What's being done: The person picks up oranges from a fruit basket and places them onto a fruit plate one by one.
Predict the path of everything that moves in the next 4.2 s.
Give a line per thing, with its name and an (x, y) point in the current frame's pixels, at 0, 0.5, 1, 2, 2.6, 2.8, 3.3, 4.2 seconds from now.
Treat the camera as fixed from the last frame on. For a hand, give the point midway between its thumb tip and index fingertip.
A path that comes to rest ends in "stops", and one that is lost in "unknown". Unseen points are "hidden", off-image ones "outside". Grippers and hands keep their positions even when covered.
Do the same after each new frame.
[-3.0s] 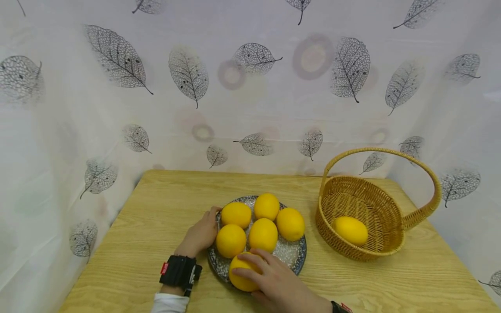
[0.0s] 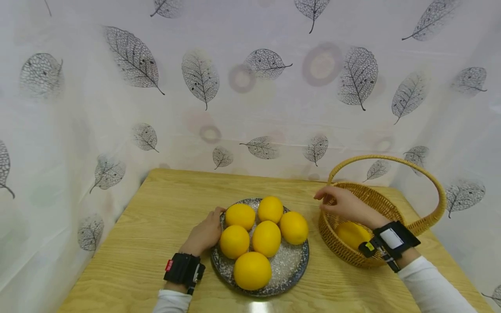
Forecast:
oval yellow orange: (353, 236) (353, 236) (353, 236) (354, 238) (346, 224) stops
right hand: (319, 203) (333, 211) (332, 225) (336, 232) (332, 217) stops

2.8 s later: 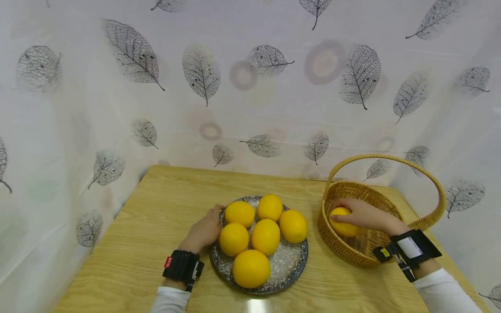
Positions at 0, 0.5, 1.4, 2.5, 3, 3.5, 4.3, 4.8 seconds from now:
oval yellow orange: (344, 222) (343, 220) (343, 222) (306, 244) (290, 257) (285, 262) stops
right hand: (331, 216) (331, 214) (332, 217) (296, 241) (279, 255) (273, 259) (273, 258) (279, 259)

